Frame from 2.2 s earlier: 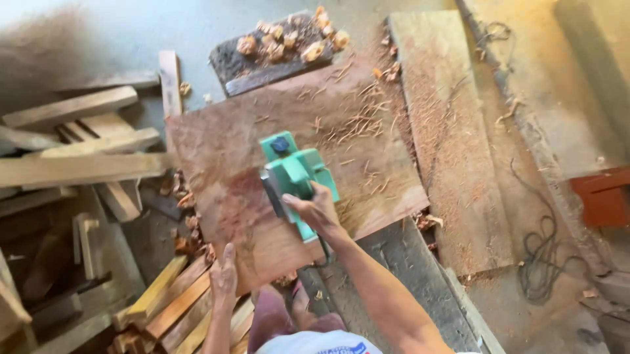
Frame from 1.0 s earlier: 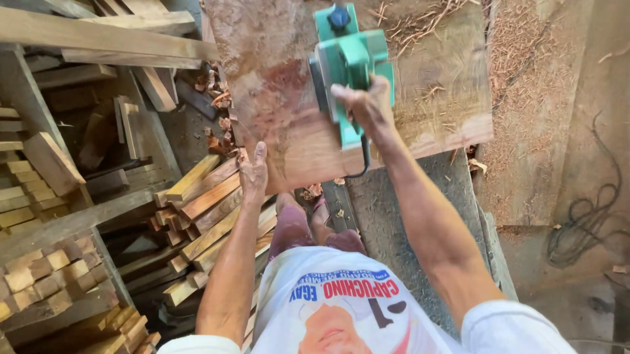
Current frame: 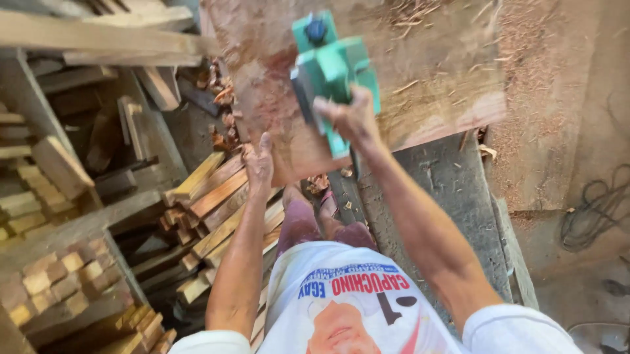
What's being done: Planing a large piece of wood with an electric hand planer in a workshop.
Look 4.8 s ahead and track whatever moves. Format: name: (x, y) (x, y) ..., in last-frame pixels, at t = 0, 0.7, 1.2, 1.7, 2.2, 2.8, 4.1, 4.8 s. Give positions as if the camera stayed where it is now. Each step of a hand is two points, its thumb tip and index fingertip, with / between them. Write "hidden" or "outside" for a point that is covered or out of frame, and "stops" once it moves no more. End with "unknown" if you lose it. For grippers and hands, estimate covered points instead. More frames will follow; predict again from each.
green electric hand planer: (333, 77) (325, 113) (371, 187) (322, 66) (337, 188) (302, 77) (494, 311) (495, 304)
wide reddish-brown wooden board: (359, 54) (350, 65) (355, 58) (359, 49) (363, 57) (367, 67) (389, 108) (405, 97)
left hand: (265, 134)/(256, 140) (266, 146)/(270, 150) (265, 140)/(267, 147) (266, 137)/(270, 156) (240, 136)/(268, 133) (253, 141)/(277, 145) (278, 84)/(269, 108) (324, 162)/(320, 161)
right hand: (318, 102)/(322, 94) (306, 148)/(321, 143) (358, 223)/(366, 208) (308, 90)/(316, 88) (326, 223)/(338, 218) (292, 99)/(306, 104) (487, 317)/(493, 325) (501, 312)/(503, 322)

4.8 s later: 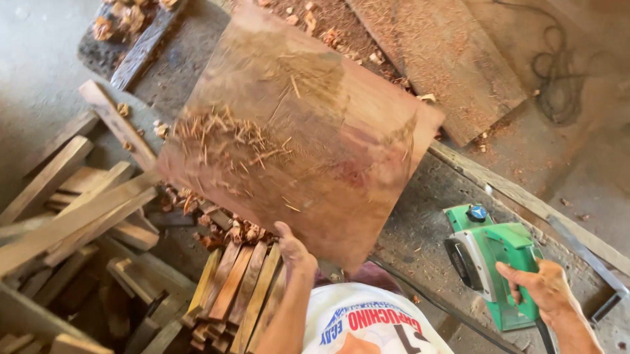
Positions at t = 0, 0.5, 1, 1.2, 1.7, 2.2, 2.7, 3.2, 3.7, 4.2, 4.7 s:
green electric hand planer: (494, 261) (491, 258) (488, 251) (499, 259) (506, 250) (509, 259) (327, 257) (276, 258) (212, 215) (247, 240) (249, 225)
wide reddish-brown wooden board: (303, 138) (312, 145) (277, 161) (271, 174) (240, 119) (242, 149) (243, 121) (216, 133) (228, 138) stops
left hand: (282, 227)/(281, 226) (192, 164)/(187, 184) (181, 238)/(197, 263) (201, 280)/(214, 286) (212, 233)/(240, 235) (305, 235)/(290, 215) (192, 204)/(192, 199) (183, 218)/(193, 200) (261, 342)/(266, 351) (255, 325)/(266, 322) (284, 331)/(292, 332)
right hand: (501, 267)/(511, 273) (491, 266)/(504, 272) (497, 264)/(506, 268) (508, 274)/(517, 278) (549, 254)/(552, 246) (530, 275)/(524, 259) (340, 293)/(350, 281) (292, 301)/(293, 283) (218, 245)/(227, 232) (254, 276)/(262, 256) (250, 255)/(264, 242)

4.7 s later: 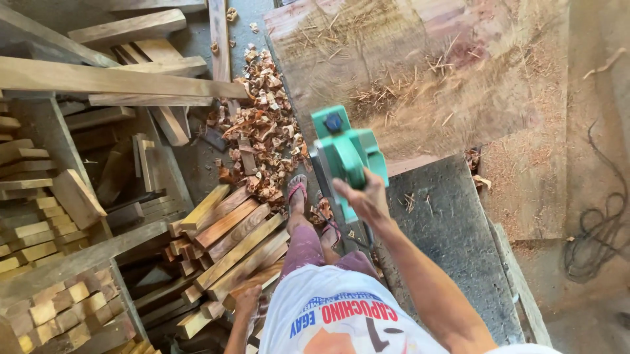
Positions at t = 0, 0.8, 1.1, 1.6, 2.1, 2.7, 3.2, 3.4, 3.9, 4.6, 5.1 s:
green electric hand planer: (348, 157) (338, 175) (335, 150) (375, 169) (357, 197) (344, 178) (330, 167) (318, 127) (373, 183) (356, 205) (328, 102)
left hand: (260, 283)/(264, 290) (259, 265)/(263, 267) (260, 252)/(265, 255) (252, 283)/(254, 288) (259, 247)/(261, 250) (257, 248)/(262, 252) (258, 257)/(261, 261) (255, 235)/(260, 240) (253, 273)/(254, 281) (253, 270)/(256, 279) (258, 243)/(264, 248)
right hand: (335, 180)/(344, 181) (323, 204)/(331, 198) (322, 174)/(332, 166) (361, 187)/(368, 190) (344, 229)/(352, 222) (329, 206)/(339, 205) (314, 197)/(322, 190) (304, 152)/(313, 147) (362, 214)/(371, 215) (345, 243)/(354, 236) (317, 120)/(325, 123)

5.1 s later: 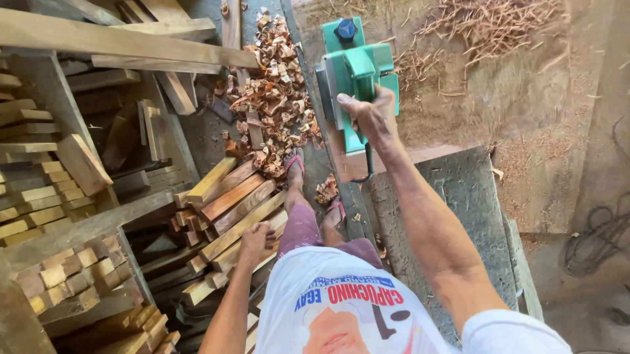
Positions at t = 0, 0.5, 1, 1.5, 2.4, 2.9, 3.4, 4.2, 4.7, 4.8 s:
green electric hand planer: (355, 79) (357, 188) (346, 113) (381, 156) (353, 179) (306, 34) (309, 2) (330, 113) outside outside
left hand: (266, 224)/(272, 229) (264, 246)/(266, 254) (270, 221)/(274, 228) (258, 248)/(260, 256) (266, 239)/(267, 246) (244, 202)/(249, 207) (243, 198)/(250, 205) (252, 217)/(256, 223) (237, 201)/(244, 208) (239, 204)/(246, 210)
right hand: (342, 99)/(349, 102) (344, 226)/(353, 218) (334, 141)/(344, 136) (373, 188)/(380, 184) (340, 216)/(347, 210) (290, 59)/(304, 67) (293, 27)/(307, 31) (313, 148)/(325, 143) (277, 0)/(289, 4) (280, 6)/(292, 7)

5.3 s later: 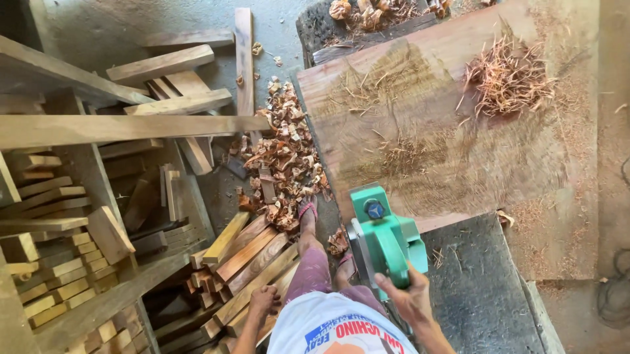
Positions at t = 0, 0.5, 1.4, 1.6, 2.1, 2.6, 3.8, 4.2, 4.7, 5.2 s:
green electric hand planer: (385, 242) (349, 128) (374, 261) (373, 267) (336, 182) (308, 95) (336, 114) (327, 95) (333, 131) (367, 121)
wide reddish-brown wooden board: (431, 123) (431, 123) (431, 123) (431, 123) (431, 123) (431, 123) (431, 123) (431, 123) (433, 157) (410, 141)
left hand: (275, 282)/(278, 289) (266, 273)/(271, 277) (273, 288)/(275, 294) (277, 288)/(279, 296) (265, 269)/(269, 274) (256, 258)/(261, 266) (263, 270)/(268, 275) (262, 268)/(266, 271) (353, 269)/(352, 263) (359, 231)/(358, 239)
right hand: (377, 276)/(383, 267) (335, 149)/(345, 152) (367, 304)/(375, 290) (365, 314)/(373, 304) (325, 216)/(334, 213) (291, 108)/(302, 106) (325, 130)/(332, 132) (317, 105)/(326, 102) (333, 146)/(337, 139) (367, 130)/(376, 128)

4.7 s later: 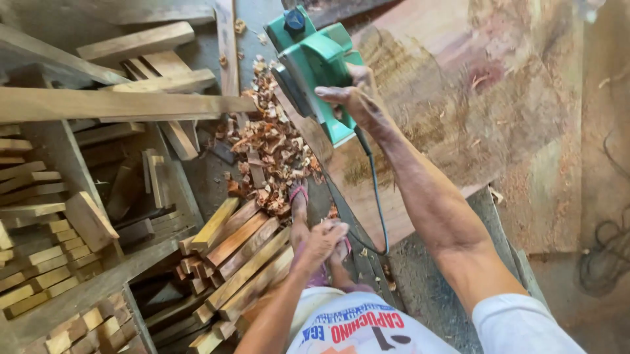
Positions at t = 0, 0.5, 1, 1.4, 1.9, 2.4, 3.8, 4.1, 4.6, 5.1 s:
green electric hand planer: (317, 71) (354, 56) (442, 178) (401, 191) (356, 116) (321, 30) (308, 30) (341, 141) (332, 145) (338, 91)
wide reddish-brown wooden board: (423, 103) (399, 87) (417, 102) (441, 77) (413, 83) stops
left hand: (341, 226)/(340, 221) (346, 189)/(346, 196) (330, 176)/(330, 187) (295, 181)/(307, 191) (336, 252)/(345, 246) (293, 213)/(296, 200) (290, 194)/(287, 195) (294, 239)/(303, 233) (303, 242)/(313, 239) (309, 206)/(313, 198)
right hand: (317, 87)/(321, 82) (355, 67)/(364, 65) (436, 216)/(445, 208) (393, 222)/(398, 215) (344, 143)/(354, 143) (313, 39)/(320, 37) (299, 46)/(306, 47) (329, 178)/(338, 171) (317, 178)/(327, 173) (330, 117)/(338, 111)

